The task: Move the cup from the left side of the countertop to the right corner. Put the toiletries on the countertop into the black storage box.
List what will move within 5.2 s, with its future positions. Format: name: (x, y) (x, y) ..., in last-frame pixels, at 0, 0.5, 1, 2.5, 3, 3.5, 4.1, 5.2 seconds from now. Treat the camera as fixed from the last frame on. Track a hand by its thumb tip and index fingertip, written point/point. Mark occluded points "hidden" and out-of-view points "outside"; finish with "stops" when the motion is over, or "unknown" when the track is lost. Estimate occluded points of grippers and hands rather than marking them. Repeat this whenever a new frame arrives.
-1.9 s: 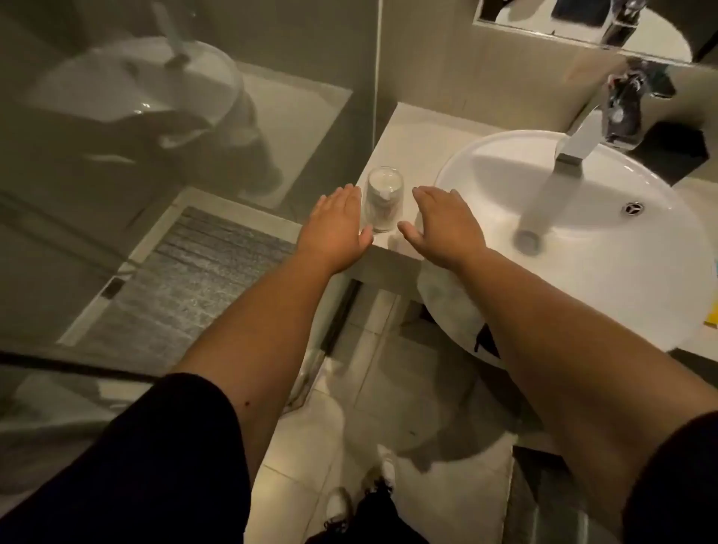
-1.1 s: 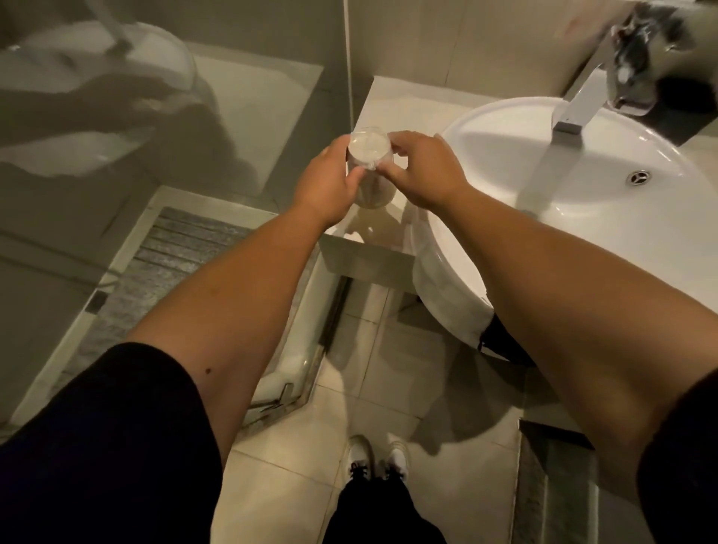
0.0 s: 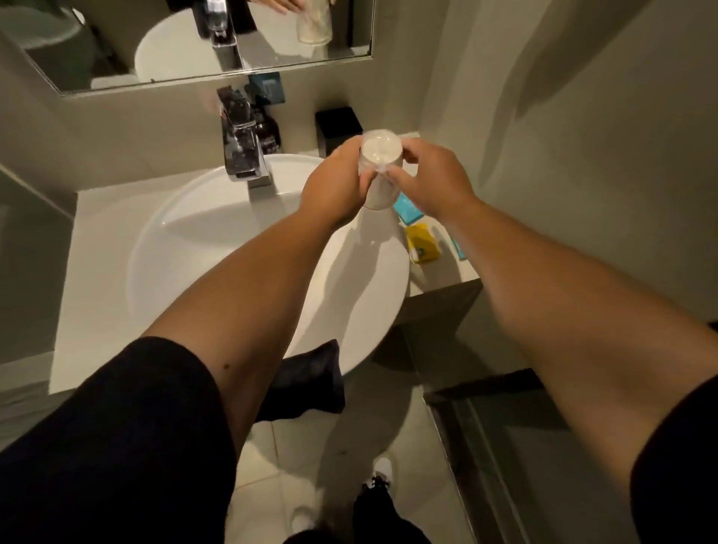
clear plastic-wrapped cup: (380, 167) (394, 131) (399, 126) (399, 117) stops
small blue sachet: (408, 209) (408, 209) (408, 209) (426, 221) (412, 242) (417, 244) (361, 92) (332, 128)
small yellow sachet: (422, 241) (422, 241) (422, 241) (422, 241) (422, 241) (409, 225) (358, 72) (327, 122)
left hand: (380, 165)/(373, 142) (393, 132)/(386, 115) (395, 133)/(388, 120) (373, 171)/(356, 186) (368, 169)/(354, 184) (347, 178)/(345, 160) stops
right hand: (381, 167)/(391, 150) (398, 134)/(406, 116) (402, 137)/(405, 123) (427, 215)/(443, 218) (415, 226)/(427, 234) (408, 234)/(415, 236) (364, 85)/(365, 87) (349, 105)/(351, 99)

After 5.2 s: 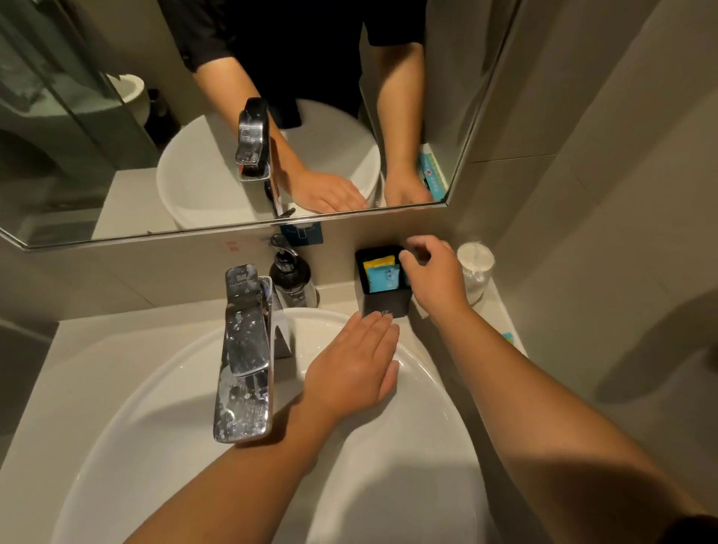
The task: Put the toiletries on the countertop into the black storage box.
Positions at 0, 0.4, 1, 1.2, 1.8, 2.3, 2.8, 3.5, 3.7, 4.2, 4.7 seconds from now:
long teal toiletry packet: (508, 339) (516, 371) (513, 379) (520, 402) (413, 209) (389, 243) (382, 237) stops
long white packet with black label: (516, 406) (516, 406) hidden hidden hidden hidden (526, 417) (518, 402) (513, 347) (400, 210) (394, 229)
right hand: (406, 250)/(407, 240) (536, 404)/(535, 398) (526, 410)/(531, 400) (511, 400)/(525, 400) (400, 226)/(404, 225) (383, 265)/(394, 272) (527, 363)/(524, 374) (530, 409)/(530, 423) (514, 354)/(527, 376) (396, 228)/(399, 244) (392, 247)/(391, 256)

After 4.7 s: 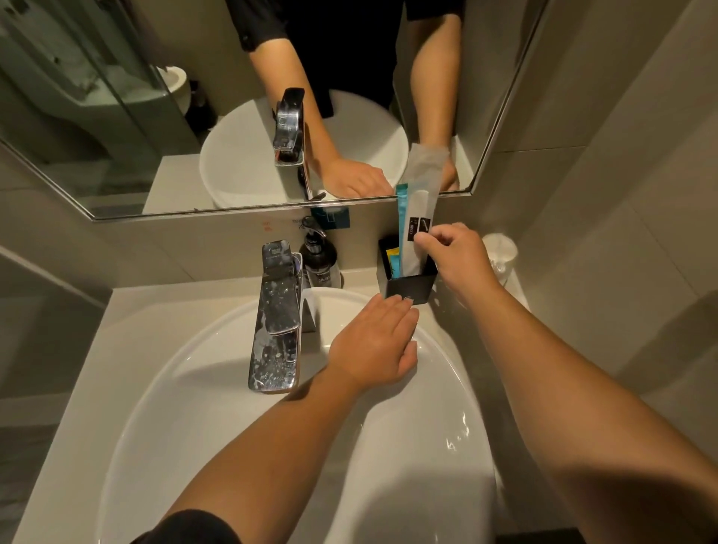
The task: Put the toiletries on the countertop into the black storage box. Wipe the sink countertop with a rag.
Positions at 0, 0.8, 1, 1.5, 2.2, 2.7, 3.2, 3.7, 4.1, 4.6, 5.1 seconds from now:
long white packet with black label: (420, 215) (424, 238) stops
dark navy rag: outside outside outside outside outside outside outside outside outside (112, 451) (100, 350)
left hand: (412, 341)/(411, 312) (410, 340)/(411, 311) (412, 333)/(413, 299) (401, 387)/(391, 356) outside outside outside outside outside outside outside/(27, 388)
right hand: (417, 233)/(416, 242) (426, 254)/(438, 241) (446, 274)/(456, 253) (446, 374)/(462, 328) outside outside outside outside outside outside/(9, 498) (213, 381)/(220, 335)

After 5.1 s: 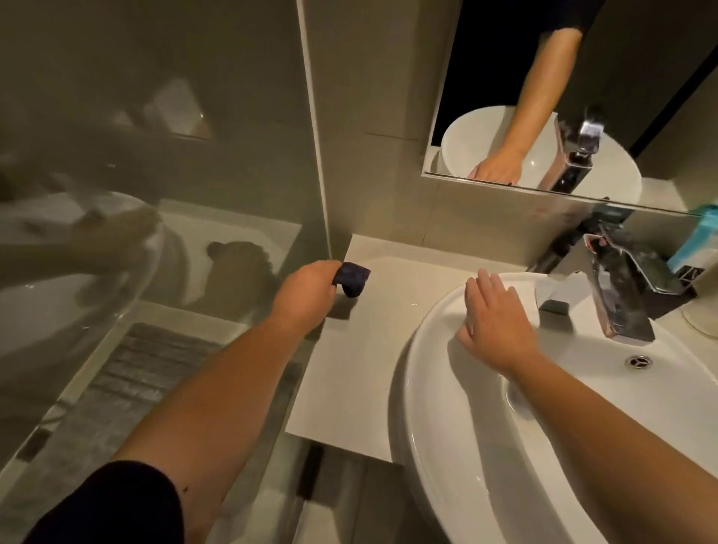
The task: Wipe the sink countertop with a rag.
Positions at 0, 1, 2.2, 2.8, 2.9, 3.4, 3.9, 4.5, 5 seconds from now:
dark navy rag: (349, 278) (343, 318) (359, 257) (381, 290) (365, 319) (343, 434) (341, 364) (439, 272) (358, 363)
left hand: (326, 287)/(351, 285) (342, 331)/(350, 304) (358, 255)/(375, 256) (384, 301)/(398, 281) (367, 333)/(382, 309) (352, 470)/(368, 432) (341, 357)/(355, 351) (441, 278)/(461, 266) (372, 385)/(394, 353)
right hand: (469, 328)/(475, 292) (465, 329)/(477, 287) (488, 336)/(502, 294) (486, 341)/(500, 298) (487, 342)/(501, 295) stops

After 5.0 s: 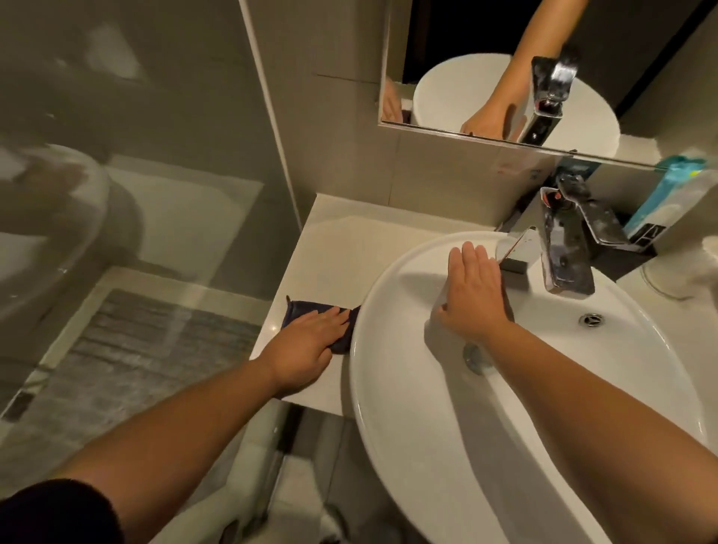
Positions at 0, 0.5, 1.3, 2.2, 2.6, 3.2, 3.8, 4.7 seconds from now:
dark navy rag: (322, 324) (312, 401) outside outside outside outside outside outside
left hand: (327, 343)/(350, 312) (318, 429)/(340, 395) outside/(398, 511) outside outside (485, 508)/(481, 485) (466, 492)/(463, 478) outside
right hand: (441, 303)/(458, 249) (449, 321)/(460, 264) (445, 454)/(414, 482) outside outside outside/(600, 537) (589, 526)/(596, 523) outside

